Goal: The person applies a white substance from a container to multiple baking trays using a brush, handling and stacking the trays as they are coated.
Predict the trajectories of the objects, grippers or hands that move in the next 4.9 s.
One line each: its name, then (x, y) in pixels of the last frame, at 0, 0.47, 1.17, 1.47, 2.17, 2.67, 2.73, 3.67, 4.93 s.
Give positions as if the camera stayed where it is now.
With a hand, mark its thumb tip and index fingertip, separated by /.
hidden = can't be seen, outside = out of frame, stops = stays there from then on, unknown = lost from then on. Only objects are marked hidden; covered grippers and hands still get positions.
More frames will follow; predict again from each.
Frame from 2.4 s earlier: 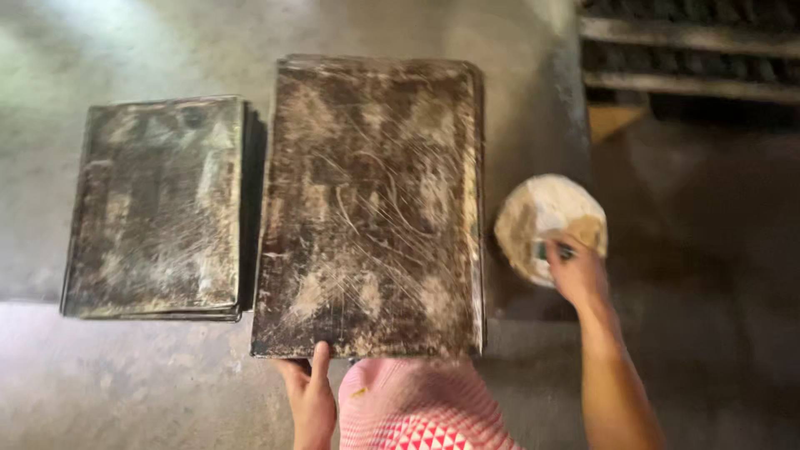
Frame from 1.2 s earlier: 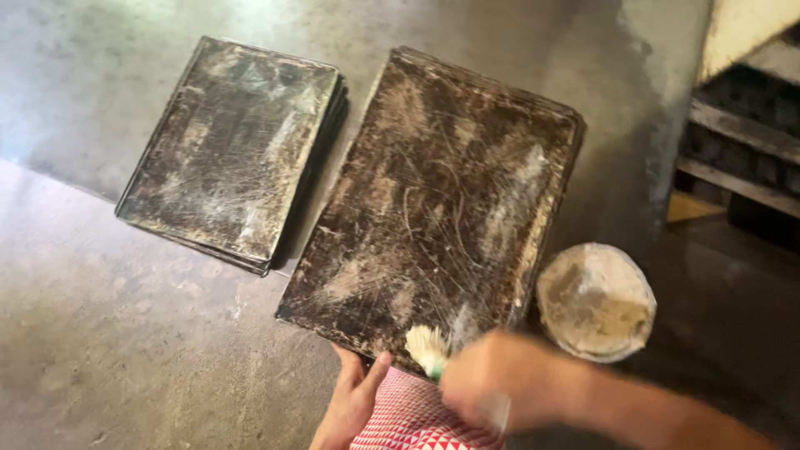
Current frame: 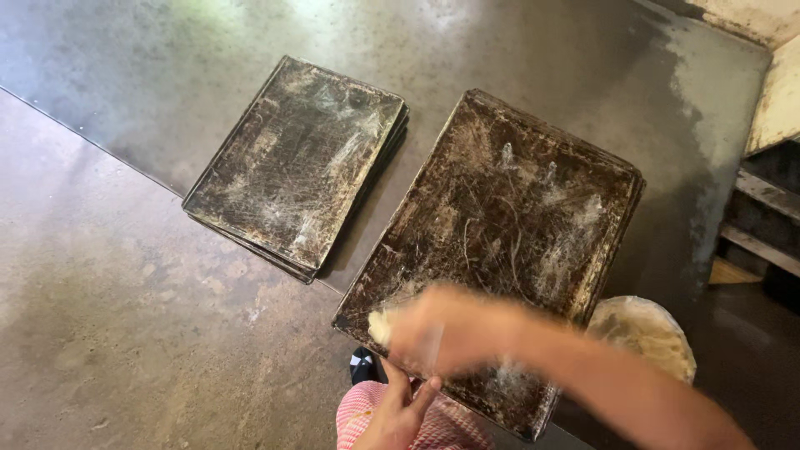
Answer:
green-handled brush: (395, 333) (399, 260) (636, 341) (622, 364) (538, 406) (574, 429) (575, 414) (704, 363) (528, 424)
dark metal baking tray: (492, 256) (494, 258) (459, 258) (420, 284) (278, 189) (290, 167) (294, 162) (310, 165) (310, 165)
dark metal baking tray: hidden hidden hidden (487, 254) (487, 254) (487, 254) (487, 254) (494, 259) (503, 257)
left hand: (435, 382)/(388, 349) (442, 382)/(404, 351) (392, 371)/(383, 341) (355, 362)/(330, 339) (212, 248)/(194, 238) (283, 232)/(272, 220) (328, 235)/(339, 220) (428, 381)/(387, 337) (436, 380)/(399, 338)
right hand: (422, 341)/(412, 335) (403, 283)/(399, 273) (708, 394)/(654, 363) (694, 415)/(643, 385) (579, 435)/(563, 420) outside/(598, 448) outside/(604, 434) (704, 360)/(709, 356) (552, 446)/(555, 443)

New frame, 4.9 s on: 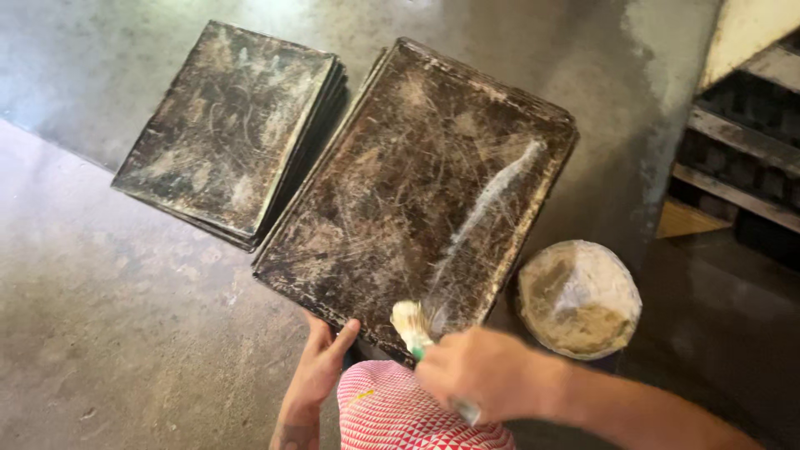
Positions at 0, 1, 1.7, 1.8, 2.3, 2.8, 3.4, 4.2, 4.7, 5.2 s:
green-handled brush: (421, 350) (360, 204) (300, 314) (376, 253) (399, 344) (490, 354) (515, 346) (555, 355) (634, 328) (532, 214)
dark metal baking tray: (419, 200) (420, 210) (414, 198) (411, 203) (416, 199) (378, 216) (174, 143) (232, 131) stops
dark metal baking tray: hidden hidden hidden hidden hidden hidden (406, 187) (406, 187) (438, 201) (446, 204)
left hand: (353, 323)/(324, 289) (355, 327)/(313, 291) (357, 328)/(318, 291) (357, 325)/(318, 295) (346, 330)/(322, 312) (269, 310)/(281, 302) (93, 231)/(81, 231) (190, 226)/(176, 221) (336, 315)/(289, 279) (351, 321)/(308, 282)
right hand: (444, 368)/(445, 365) (359, 246)/(360, 238) (318, 344)/(306, 338) (390, 275)/(385, 264) (405, 377)/(410, 371) (533, 371)/(506, 361) (560, 378)/(531, 361) (575, 374)/(561, 365) (638, 324)/(641, 329) (527, 227)/(530, 233)

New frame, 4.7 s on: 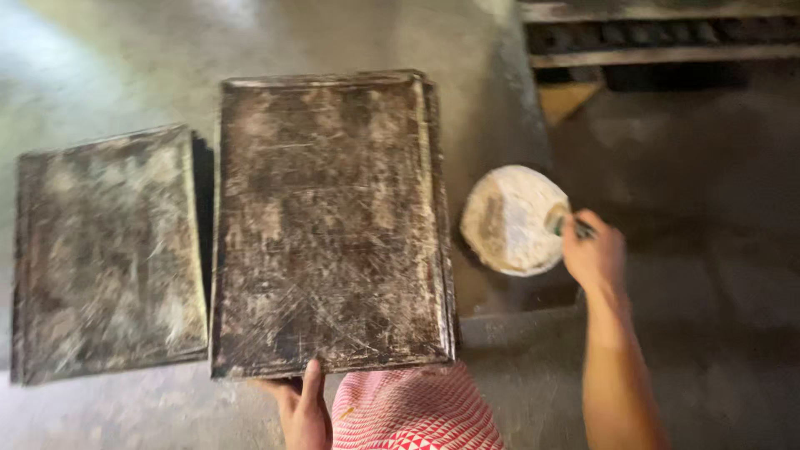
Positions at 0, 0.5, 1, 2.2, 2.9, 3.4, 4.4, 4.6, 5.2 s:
green-handled brush: (566, 224) (423, 183) (398, 141) (259, 348) (259, 384) (342, 300) (503, 283) (473, 286) (457, 318)
dark metal baking tray: (329, 222) (330, 225) (320, 229) (301, 236) (309, 234) (315, 225) (75, 312) (87, 316) (106, 249)
left hand: (313, 364)/(251, 357) (326, 364)/(269, 351) (323, 362)/(269, 351) (323, 366)/(276, 348) (325, 364)/(273, 353) (320, 350)/(278, 340) (47, 441)/(18, 442) (63, 410)/(39, 408) (86, 361)/(87, 368)
right hand: (567, 219)/(572, 220) (425, 196)/(431, 200) (408, 188)/(412, 185) (281, 345)/(283, 337) (286, 413)/(273, 410) (348, 330)/(350, 332) (547, 277)/(529, 291) (507, 298)/(500, 301) (499, 339)/(482, 321)

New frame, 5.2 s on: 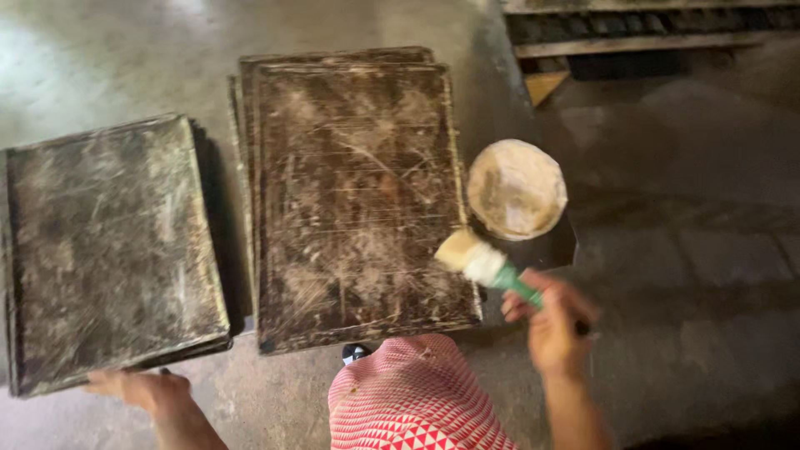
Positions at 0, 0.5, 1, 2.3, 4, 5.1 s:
green-handled brush: (506, 278) (556, 208) (512, 151) (357, 301) (426, 148) (541, 238)
dark metal baking tray: (110, 250) (132, 249) (132, 249) (132, 249) (132, 249) hidden
dark metal baking tray: (360, 204) (382, 201) (408, 207) (376, 217) (378, 213) (140, 284)
left hand: (94, 373)/(89, 384) (363, 336)/(303, 333) (384, 342)/(323, 331) (373, 345)/(311, 337) (375, 344)/(307, 340) (118, 407)/(67, 414)
right hand: (551, 289)/(530, 277) (558, 209)/(557, 209) (530, 156)/(522, 150) (380, 289)/(371, 292) (427, 177)/(438, 182) (595, 235)/(558, 238)

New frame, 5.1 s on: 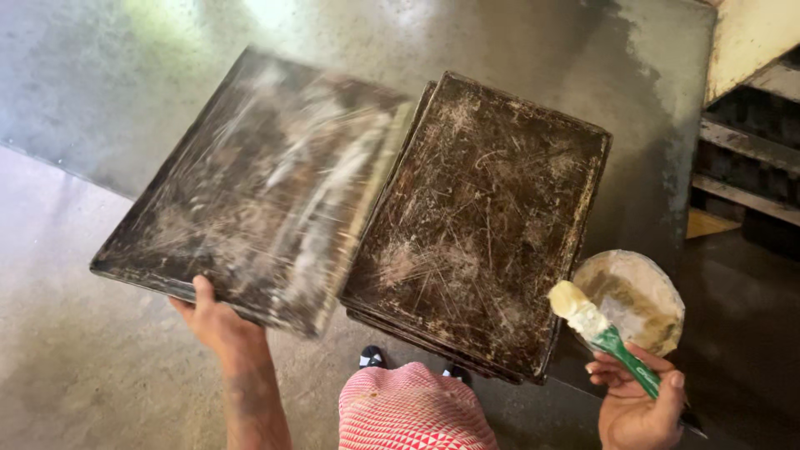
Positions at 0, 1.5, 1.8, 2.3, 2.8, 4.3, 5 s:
green-handled brush: (611, 342) (648, 318) (617, 222) (567, 250) (496, 287) (468, 231) (633, 324)
dark metal baking tray: (265, 194) (274, 167) stops
dark metal baking tray: (481, 225) (470, 225) (476, 225) (474, 226) (476, 227) (468, 235) (349, 247)
left hand: (202, 274)/(169, 259) (413, 341)/(364, 310) (413, 340)/(381, 310) (410, 343)/(380, 313) (408, 340)/(375, 311) (408, 343)/(368, 310) (250, 344)/(221, 342)
right hand: (674, 371)/(629, 352) (649, 307)/(650, 301) (630, 232)/(626, 227) (582, 263)/(584, 265) (516, 304)/(514, 305) (472, 261)/(469, 255) (699, 355)/(662, 337)

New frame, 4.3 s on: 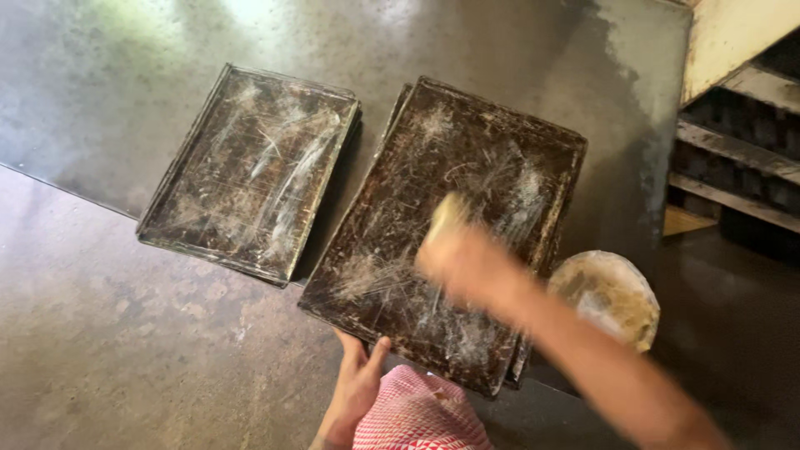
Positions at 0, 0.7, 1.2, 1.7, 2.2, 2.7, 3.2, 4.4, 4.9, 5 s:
green-handled brush: (444, 228) (603, 321) (534, 335) (488, 377) (621, 332) (627, 296) (534, 336) (427, 322) (398, 307) (393, 305)
dark metal baking tray: (446, 231) (325, 243) (236, 198) (247, 162) (265, 168) stops
dark metal baking tray: hidden (450, 220) (450, 220) (450, 220) (450, 220) (458, 231) (466, 236) (467, 234) (470, 236) (472, 239)
left hand: (385, 337)/(347, 304) (221, 337)/(195, 334) (161, 265)/(137, 257) (177, 236)/(153, 240) (353, 334)/(323, 321) (420, 350)/(371, 314) (431, 350)/(386, 309) (423, 350)/(373, 315) (424, 353)/(384, 314) (425, 354)/(384, 316)
right hand: (447, 257)/(444, 251) (663, 352)/(630, 334) (577, 357)/(557, 342) (522, 400)/(502, 385) (632, 327)/(627, 329) (632, 291)/(627, 289) (554, 341)/(563, 345) (457, 312)/(455, 312) (413, 306)/(412, 295) (421, 311)/(423, 305)

